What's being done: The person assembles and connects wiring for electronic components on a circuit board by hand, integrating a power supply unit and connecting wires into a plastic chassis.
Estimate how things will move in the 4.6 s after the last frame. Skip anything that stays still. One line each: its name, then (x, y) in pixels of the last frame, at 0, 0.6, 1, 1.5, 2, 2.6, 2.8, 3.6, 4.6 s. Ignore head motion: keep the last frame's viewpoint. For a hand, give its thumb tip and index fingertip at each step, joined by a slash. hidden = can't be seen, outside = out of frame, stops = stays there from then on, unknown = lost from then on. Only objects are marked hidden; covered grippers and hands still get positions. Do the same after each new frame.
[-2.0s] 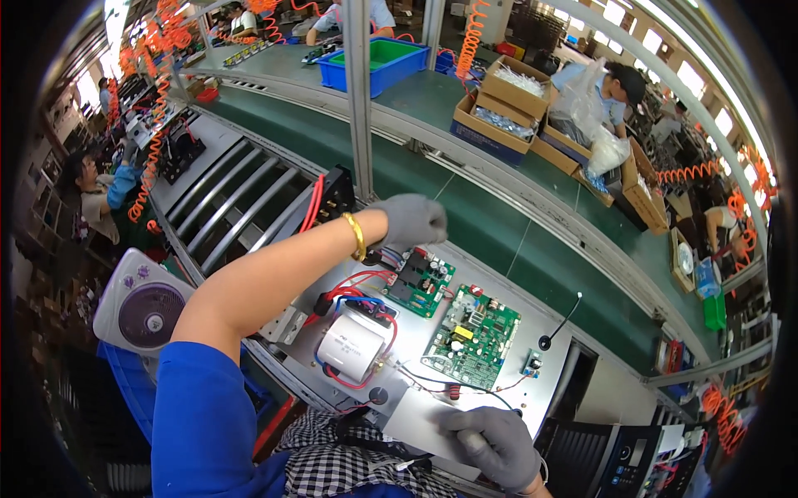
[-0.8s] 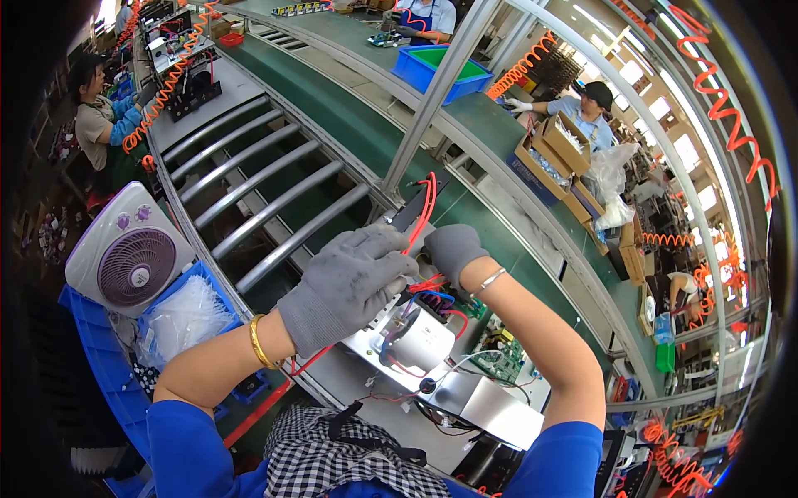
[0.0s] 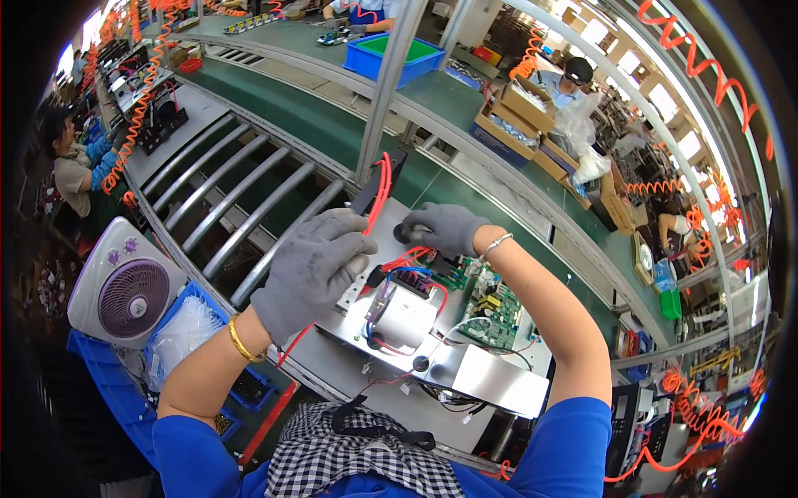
short black cable with white plug: (575, 284) (575, 284) (575, 284) (556, 296) (556, 291) (554, 299) (545, 300) (539, 311) hidden
left hand: (361, 261)/(366, 247) (399, 268)/(405, 245) (373, 262)/(366, 252) (435, 244)/(431, 231) (547, 284)/(545, 268) (550, 293)/(538, 297) (537, 297)/(524, 297) (525, 260)/(514, 255) (519, 258)/(508, 252)
right hand: (416, 233)/(408, 222) (544, 283)/(543, 277) (540, 301)/(537, 294) (560, 288)/(561, 287) (547, 289)/(545, 288) (550, 302)/(546, 294) (541, 308)/(540, 300) (538, 324)/(542, 323) (538, 326)/(540, 322)

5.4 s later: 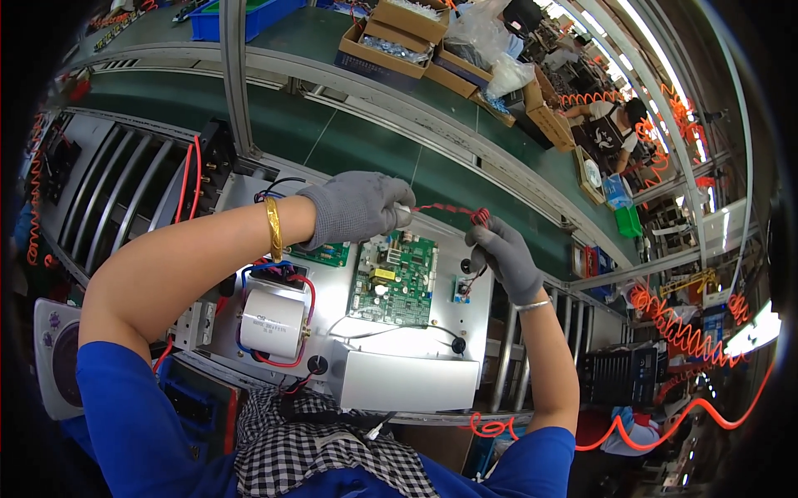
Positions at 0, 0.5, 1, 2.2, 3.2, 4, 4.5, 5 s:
twisted red wire with ferrite ring: (479, 217) (455, 212) (427, 218) (425, 229) hidden (441, 225) stops
long black cable with white plug: (401, 327) (401, 327) (401, 327) (401, 327) (401, 327) (467, 314) (455, 273) (485, 343)
left hand: (412, 217)/(403, 206) (392, 218)/(400, 210) (400, 215)/(403, 215) (405, 186)/(401, 173) (405, 187)/(402, 175) (421, 241)/(423, 234) (424, 235)/(424, 240) (426, 219)/(409, 223)
right hand: (481, 228)/(475, 236) (454, 219)/(454, 231) (416, 220)/(407, 203) (431, 234)/(429, 231) (428, 257)/(437, 251) (465, 308)/(464, 312) (456, 270)/(451, 272) (447, 262)/(447, 258)

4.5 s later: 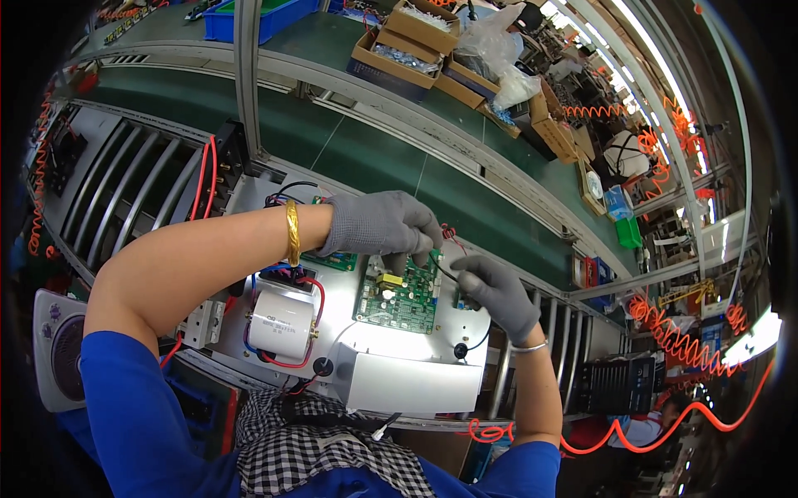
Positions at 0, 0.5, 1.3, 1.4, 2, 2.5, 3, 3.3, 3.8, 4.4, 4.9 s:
long black cable with white plug: (458, 279) (486, 347) (488, 350) (487, 350) (495, 347) (498, 323) (501, 299) stops
thin red-black lead with white plug: (303, 383) (303, 383) (303, 383) (303, 383) (303, 383) (303, 383) (303, 383) (305, 368) (302, 375) (353, 357) (362, 300)
left hand: (429, 242)/(428, 247) (431, 226)/(414, 230) (433, 227)/(423, 228) (433, 228)/(423, 230) (430, 210)/(425, 212) (454, 180)/(447, 184) (277, 436)/(285, 414) (297, 390)/(297, 371) (281, 373)/(306, 380) (304, 318)/(315, 315) (299, 364)/(324, 340)
right hand: (459, 276)/(453, 277) (449, 269)/(449, 265) (448, 282)/(452, 285) (446, 281)/(452, 287) (442, 281)/(446, 288) (467, 336)/(469, 321) (361, 486)/(350, 475) (324, 459)/(319, 451) (349, 466)/(344, 458) (361, 378)/(374, 359) (414, 280)/(420, 273)

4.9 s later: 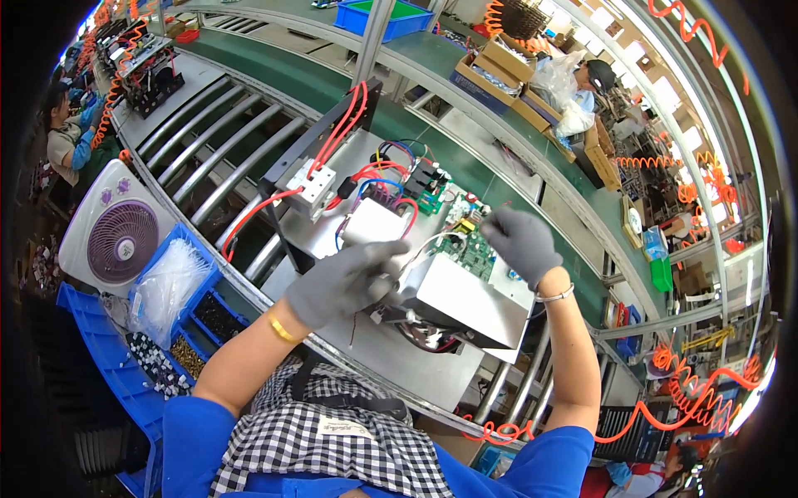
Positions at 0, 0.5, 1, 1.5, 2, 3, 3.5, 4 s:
thin red-black lead with white plug: (436, 239) (434, 253) (435, 257) (434, 253) (433, 249) (428, 238) stops
thin twisted red-black lead with white plug: hidden (352, 321) (348, 323) (354, 340) (339, 332) (348, 329) (363, 323) (378, 300)
left hand: (378, 260)/(404, 250) (323, 322)/(336, 321) (329, 316)/(340, 317) (358, 346)/(357, 344) (335, 330)/(343, 307) (337, 332)/(343, 321) (347, 318)/(358, 304) (375, 294)/(390, 281)
right hand: (483, 226)/(487, 226) (477, 265)/(478, 262) (474, 272)/(476, 277) (473, 272)/(478, 274) (477, 270)/(482, 269) (378, 305)/(366, 319) (383, 295)/(376, 305) (383, 295)/(377, 296)

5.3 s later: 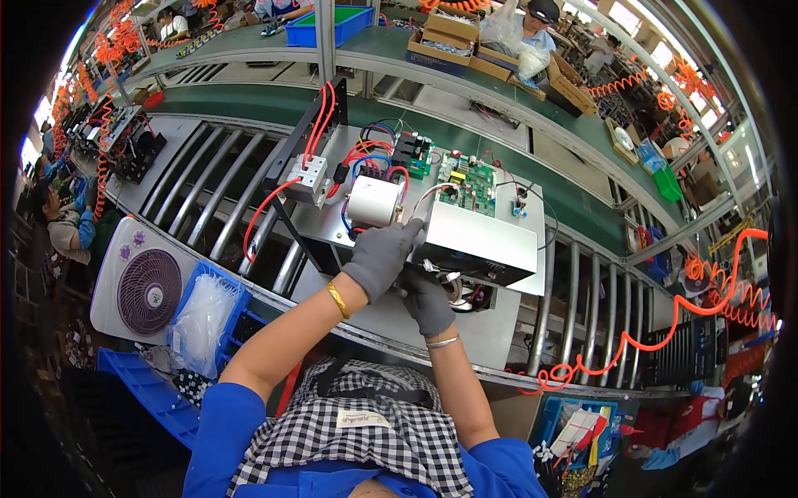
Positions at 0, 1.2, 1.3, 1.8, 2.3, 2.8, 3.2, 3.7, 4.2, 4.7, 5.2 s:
thin twisted red-black lead with white plug: (407, 255) (432, 190) (430, 203) (467, 203) (465, 210) (468, 213) hidden hidden hidden hidden hidden
left hand: (405, 245)/(415, 221) (450, 149)/(449, 140) (467, 162)/(466, 157) (472, 197)/(472, 193) (463, 213)/(465, 211) (460, 215)/(463, 214) (454, 208)/(462, 212) (456, 208)/(462, 211) (450, 212)/(459, 215) (453, 218)/(458, 218) (472, 207)/(471, 206)
right hand: (399, 284)/(397, 271) (402, 288)/(398, 278) (410, 295)/(403, 286) (432, 322)/(424, 318) (432, 328)/(426, 330) (427, 328)/(422, 335) (427, 326)/(423, 335) (431, 332)/(425, 329) (428, 341)/(425, 342) (427, 335)/(425, 334) (422, 335)/(419, 333)

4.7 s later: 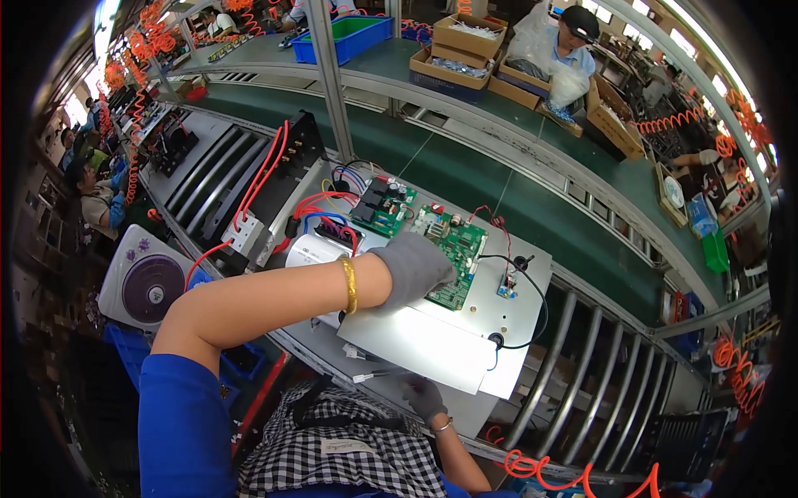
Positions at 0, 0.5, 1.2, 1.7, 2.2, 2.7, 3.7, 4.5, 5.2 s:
small white connector module: hidden hidden hidden hidden (174, 370) (141, 382) (179, 351) (383, 91) (400, 107)
small white connector module: hidden hidden hidden hidden hidden (141, 370) (208, 357) (429, 202) (422, 198)
left hand: (416, 287)/(424, 286) (447, 274)/(447, 272) (198, 381)/(190, 371) (189, 369)/(188, 371) (178, 363)/(176, 364) (143, 369)/(146, 368) (198, 367)/(209, 352) (387, 98)/(404, 95) (397, 119)/(405, 114)
right hand: (399, 385)/(400, 382) (395, 385)/(394, 380) (346, 383)/(347, 377) (292, 383)/(294, 376) (303, 388)/(306, 382) (302, 386)/(303, 379) (212, 371)/(217, 352) (431, 202)/(436, 200) (427, 200)/(432, 202)

